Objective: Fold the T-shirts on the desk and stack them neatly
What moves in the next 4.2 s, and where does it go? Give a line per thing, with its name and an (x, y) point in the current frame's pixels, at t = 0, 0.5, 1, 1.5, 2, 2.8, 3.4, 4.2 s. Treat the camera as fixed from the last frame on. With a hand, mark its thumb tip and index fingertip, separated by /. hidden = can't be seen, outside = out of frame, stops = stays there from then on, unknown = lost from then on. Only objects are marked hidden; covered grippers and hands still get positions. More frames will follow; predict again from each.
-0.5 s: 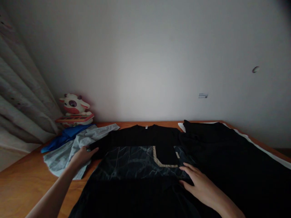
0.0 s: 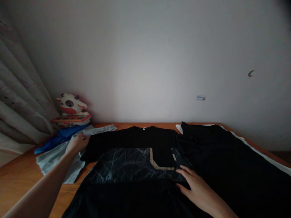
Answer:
black T-shirt with marbled band and pocket: (136, 171) (137, 172) (138, 171) (139, 171) (142, 171) stops
left hand: (91, 135)/(87, 139) (106, 118)/(107, 121) (107, 163)/(117, 150) (125, 147)/(123, 152) (130, 141)/(128, 139) (129, 138)/(125, 135) (136, 135)/(137, 135) (128, 138)/(124, 134)

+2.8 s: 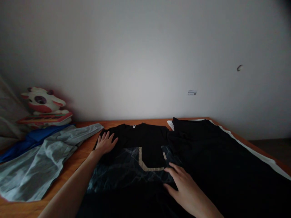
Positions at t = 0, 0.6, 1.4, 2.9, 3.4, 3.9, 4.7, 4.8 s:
left hand: (116, 138)/(112, 134) (124, 135)/(125, 134) (115, 138)/(111, 133) unknown
right hand: (167, 183)/(164, 170) (167, 183)/(164, 170) (167, 184)/(163, 170) (164, 188)/(161, 170) (170, 159)/(170, 156) (178, 144)/(185, 143) (162, 155)/(157, 148) (165, 160)/(156, 146)

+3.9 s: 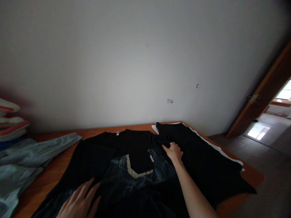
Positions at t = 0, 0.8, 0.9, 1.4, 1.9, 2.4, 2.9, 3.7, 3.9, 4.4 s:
left hand: (94, 197)/(98, 183) (95, 198)/(98, 184) (95, 198)/(98, 184) (97, 187)/(96, 175) (121, 153)/(125, 149) (122, 152)/(123, 149) (121, 154)/(126, 151) (140, 168)/(146, 163) (142, 170)/(145, 171) (128, 153)/(127, 150)
right hand: (164, 146)/(169, 144) (152, 158)/(147, 151) (155, 162)/(146, 150) (154, 158)/(148, 152) (159, 161)/(147, 151) (158, 158)/(149, 153) (145, 135)/(143, 130) (137, 138)/(139, 135) (137, 138)/(138, 135) (133, 142)/(135, 136)

